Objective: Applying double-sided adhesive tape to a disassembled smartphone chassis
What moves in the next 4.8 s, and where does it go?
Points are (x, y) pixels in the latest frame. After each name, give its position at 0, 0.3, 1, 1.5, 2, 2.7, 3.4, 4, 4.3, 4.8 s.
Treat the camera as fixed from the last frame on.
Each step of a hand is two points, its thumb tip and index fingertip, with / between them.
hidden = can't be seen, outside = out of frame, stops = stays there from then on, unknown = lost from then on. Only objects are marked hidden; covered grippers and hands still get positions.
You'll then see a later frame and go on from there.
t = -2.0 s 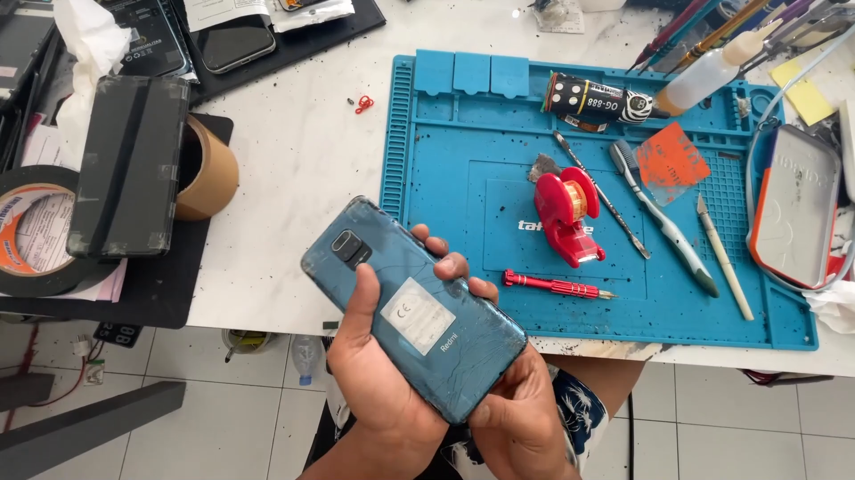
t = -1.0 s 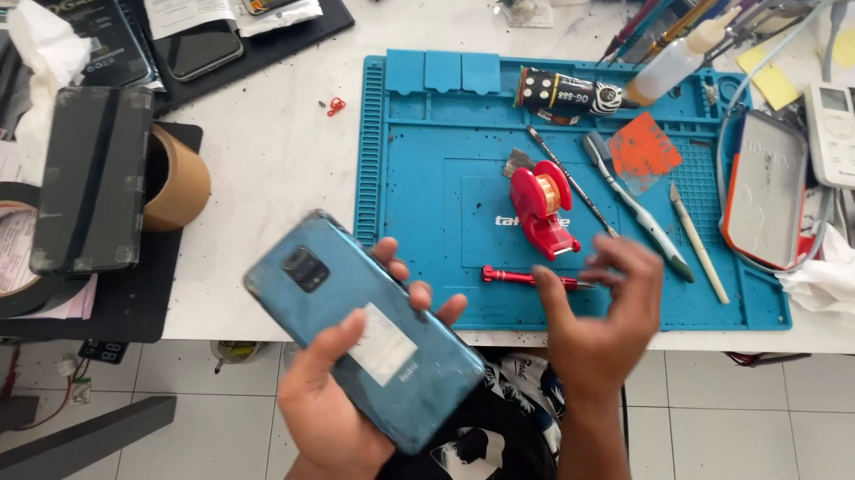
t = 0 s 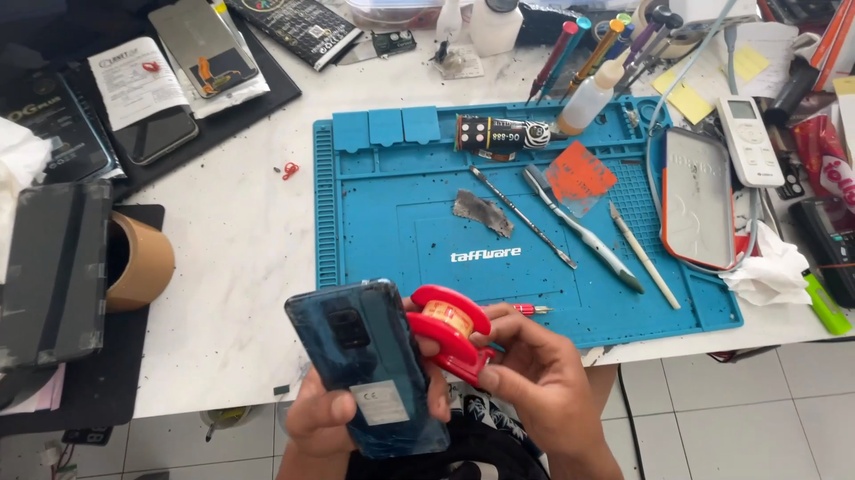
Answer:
blue Redmi smartphone: (369, 369) (349, 372) (351, 357) (370, 345) (373, 326) (355, 323) (350, 337) (359, 342) (376, 348) (439, 395)
red tape dispenser: (450, 332) (438, 339) (431, 331) (441, 302) (498, 236) stops
left hand: (347, 398)/(407, 303) (340, 417)/(403, 300) (305, 372)/(406, 339) (332, 356)/(424, 310) (337, 311)/(404, 251) (323, 310)/(377, 247) (334, 349)/(375, 256) (320, 323)/(368, 274) (358, 316)/(386, 280) (422, 353)/(457, 314)
right hand: (483, 372)/(479, 338) (483, 359)/(483, 357) (486, 372)/(488, 365) (473, 362)/(509, 326) (511, 279)/(549, 254) (452, 440)/(515, 355) (442, 408)/(468, 329) (461, 420)/(471, 355) (448, 412)/(476, 354) (497, 372)/(485, 392)

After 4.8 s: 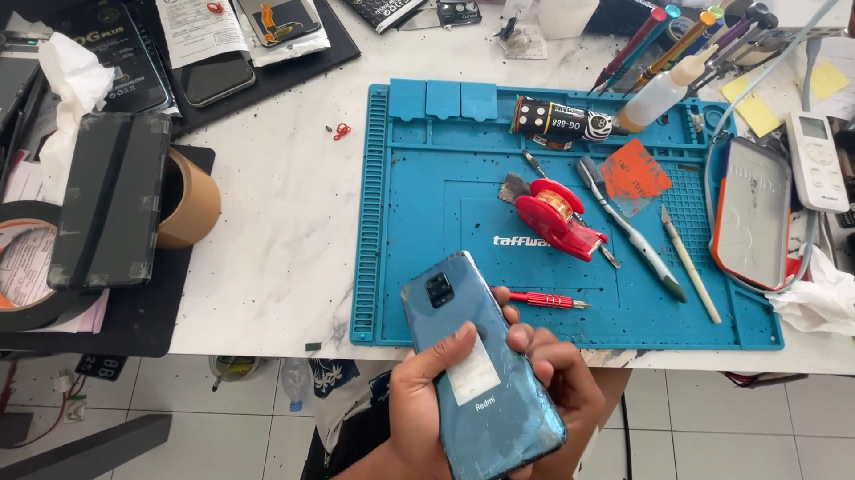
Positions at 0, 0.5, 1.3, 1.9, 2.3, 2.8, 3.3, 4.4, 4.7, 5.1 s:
blue Redmi smartphone: (481, 371) (425, 327) (465, 392) (440, 354) (438, 385) (416, 380) (420, 380) (444, 328) (440, 328) (459, 347)
red tape dispenser: (558, 219) (558, 219) (558, 219) (518, 264) (476, 326) (458, 345) (457, 338) (510, 245) (552, 208) (552, 212)
left hand: (472, 326)/(507, 294) (364, 318)/(431, 252) (487, 372)/(489, 343) (450, 333)/(450, 306) (458, 389)/(442, 289) (445, 404)/(449, 344) (430, 394)/(418, 290) (452, 303)/(446, 279) (454, 292)/(449, 265) (480, 318)/(472, 278)
right hand: (543, 357)/(525, 375) (558, 412)/(526, 361) (536, 299)/(524, 273) (539, 308)/(575, 253) (498, 384)/(506, 329) (519, 363)/(505, 359) (519, 373)/(512, 362) (551, 281)/(588, 267) (564, 255)/(603, 242) (579, 326)/(584, 337)

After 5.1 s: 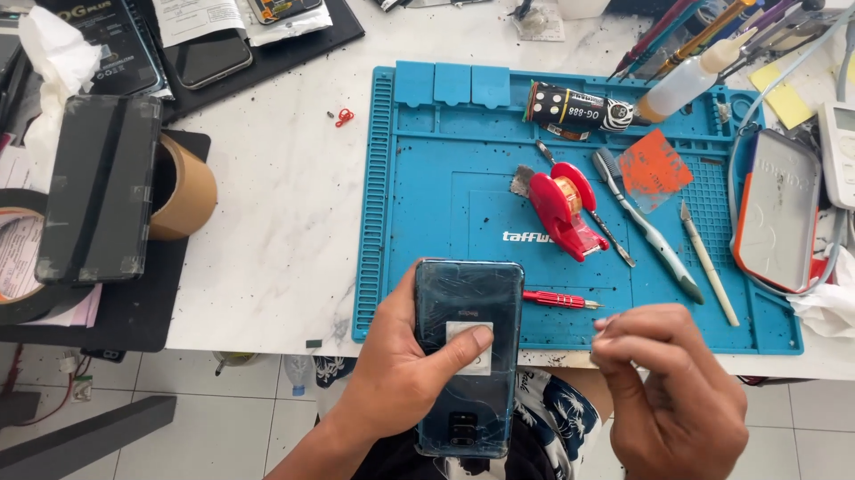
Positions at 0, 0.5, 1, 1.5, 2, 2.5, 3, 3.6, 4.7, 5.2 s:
blue Redmi smartphone: (468, 357) (484, 399) (489, 406) (492, 410) (507, 426) (506, 427) (512, 432) (541, 450) (488, 387) (472, 412)
red tape dispenser: (566, 209) (566, 209) (566, 209) (566, 209) (566, 209) (566, 209) (566, 209) (566, 209) (498, 293) (506, 335)
left hand: (490, 328)/(481, 283) (503, 379)/(499, 332) (507, 388)/(499, 333) (539, 433)/(501, 346) (535, 433)/(514, 378) (542, 439)/(505, 376) (551, 446)/(510, 382) outside/(536, 420) (460, 325)/(489, 310) (465, 365)/(499, 344)
right hand: (596, 340)/(601, 351) (561, 392)/(581, 298) (547, 389)/(549, 298) (521, 409)/(536, 325) (557, 428)/(562, 347) (560, 428)/(565, 345) (565, 427)/(571, 352) (527, 441)/(556, 373) (521, 342)/(537, 310) (545, 356)/(532, 339)

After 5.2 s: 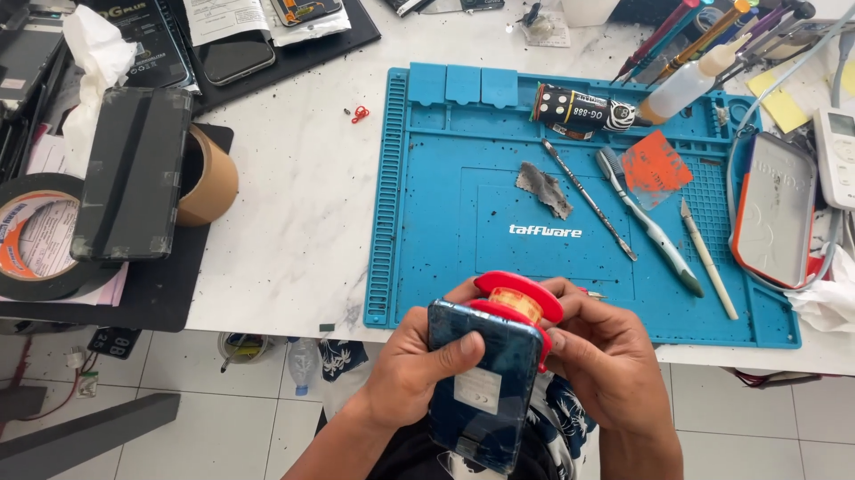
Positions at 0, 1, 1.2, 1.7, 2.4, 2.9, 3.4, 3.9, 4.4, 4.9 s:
blue Redmi smartphone: (481, 383) (451, 383) (457, 373) (474, 360) (474, 331) (468, 351) (481, 353) (489, 354) (497, 378) (501, 377)
red tape dispenser: (514, 311) (492, 313) (490, 290) (573, 222) (571, 214) stops
left hand: (476, 337)/(507, 322) (424, 319)/(454, 310) (430, 299)/(463, 293) (431, 272)/(496, 262) (463, 310)/(464, 270) (486, 338)/(468, 285) (503, 349)/(487, 299) (522, 366)/(506, 289) (519, 386)/(524, 313) (528, 389)/(532, 318)
right hand: (551, 335)/(538, 320) (548, 351)/(546, 345) (546, 348)/(549, 332) (583, 262)/(632, 259) (507, 362)/(558, 337) (548, 375)/(558, 382) (541, 374)/(556, 285) (537, 366)/(539, 278) (544, 393)/(563, 324) (538, 378)/(594, 338)

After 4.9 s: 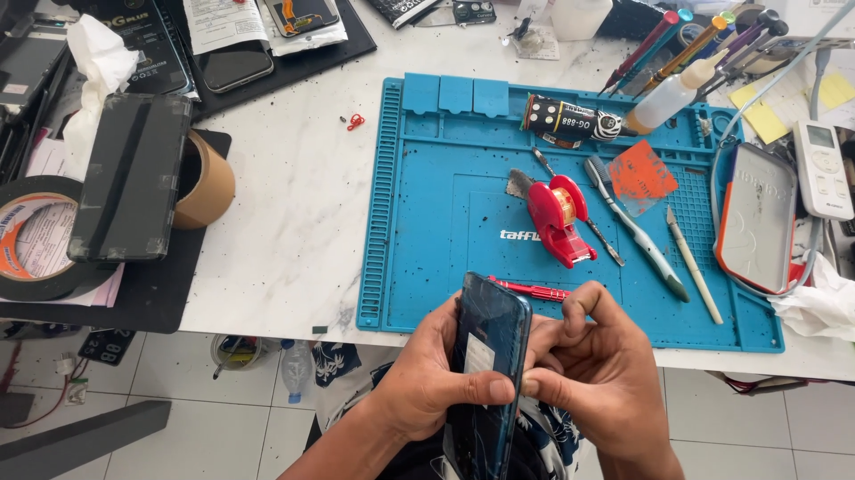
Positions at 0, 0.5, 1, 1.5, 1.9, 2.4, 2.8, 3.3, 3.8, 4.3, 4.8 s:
blue Redmi smartphone: (486, 376) (473, 379) (455, 361) (459, 336) (454, 349) (443, 356) (433, 360) (441, 361) (443, 335) (442, 312) (438, 308)
red tape dispenser: (558, 220) (558, 220) (559, 220) (525, 263) (495, 295) (494, 328) (490, 328) (488, 320) (484, 279) (538, 217) (541, 223)
left hand: (511, 386)/(518, 319) (482, 384)/(525, 298) (457, 325)/(466, 314) (459, 317)/(461, 287) (472, 349)/(472, 298) (465, 380)/(476, 293) (447, 374)/(457, 283) (440, 354)/(445, 288) (446, 318)/(446, 288) (425, 279)/(432, 256) (429, 298)/(426, 255)
right hand: (522, 377)/(577, 338) (499, 341)/(555, 293) (535, 249)/(592, 208) (526, 296)/(575, 267) (521, 344)/(526, 306) (542, 347)/(533, 349) (543, 373)/(543, 357) (545, 354)/(543, 347) (528, 332)/(572, 301) (557, 260)/(610, 252) (487, 373)/(540, 333)

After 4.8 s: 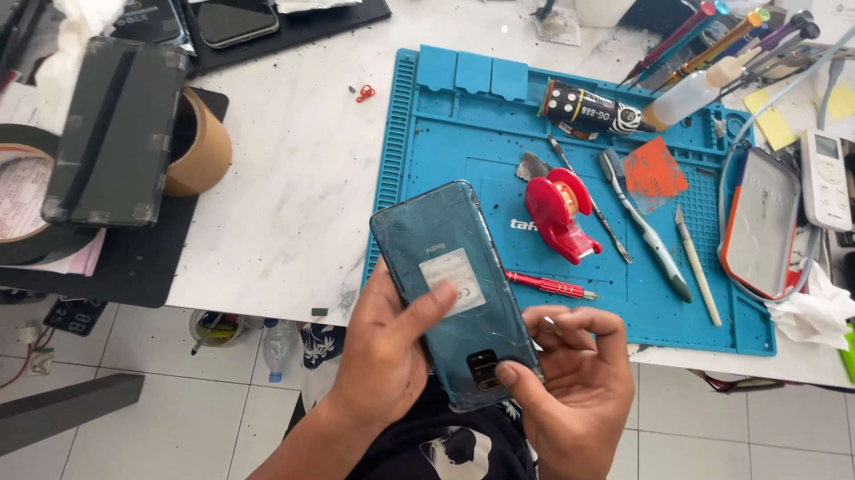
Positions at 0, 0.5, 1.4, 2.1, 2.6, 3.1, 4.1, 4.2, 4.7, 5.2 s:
blue Redmi smartphone: (454, 296) (437, 283) (479, 314) (481, 317) (486, 344) (479, 342) (425, 287) (430, 277) (451, 285) (453, 307)
red tape dispenser: (561, 213) (561, 213) (561, 213) (561, 213) (561, 213) (561, 213) (568, 212) (564, 218) (516, 260) (517, 288)
left hand: (448, 285)/(443, 239) (465, 320)/(438, 250) (504, 369)/(482, 279) (509, 368)/(481, 282) (503, 388)/(518, 300) (498, 392)/(502, 298) (429, 311)/(432, 254) (437, 296)/(440, 226) (485, 319)/(475, 240) (501, 353)/(485, 251)
right hand: (502, 365)/(558, 327) (525, 348)/(543, 339) (516, 371)/(530, 267) (512, 379)/(519, 277) (524, 391)/(526, 301) (509, 395)/(502, 317) (561, 248)/(598, 226) (560, 253)/(597, 230) (539, 319)/(547, 275) (548, 319)/(547, 320)

